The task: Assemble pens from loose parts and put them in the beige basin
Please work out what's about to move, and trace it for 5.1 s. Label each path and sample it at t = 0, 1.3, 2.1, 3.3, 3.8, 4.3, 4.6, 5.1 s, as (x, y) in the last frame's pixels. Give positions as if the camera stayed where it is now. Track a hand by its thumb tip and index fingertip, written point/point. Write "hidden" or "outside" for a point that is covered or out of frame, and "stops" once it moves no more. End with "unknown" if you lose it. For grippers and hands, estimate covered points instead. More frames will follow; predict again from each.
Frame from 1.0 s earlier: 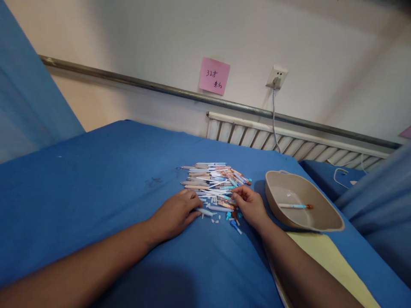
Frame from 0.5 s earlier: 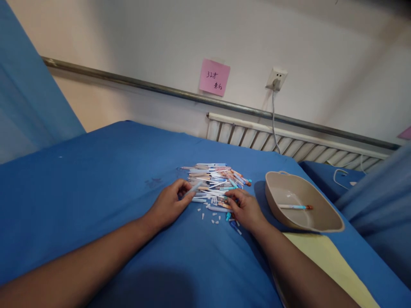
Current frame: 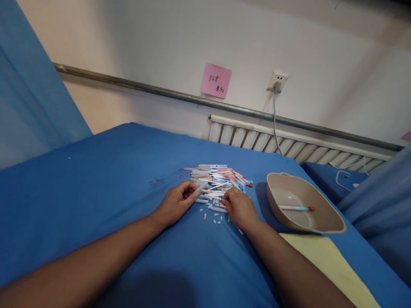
translucent pale blue pen barrel: (200, 189) (199, 189) (201, 191) (193, 184) (192, 186) (193, 189) (194, 187) (198, 187)
thin white pen refill: hidden (243, 183) (243, 187) (244, 187) (238, 191) (234, 192) stops
right hand: (225, 201)/(225, 202) (241, 186)/(242, 189) (236, 188)/(235, 190) (240, 184)/(238, 187) (233, 190)/(231, 193) (229, 193)/(226, 192) stops

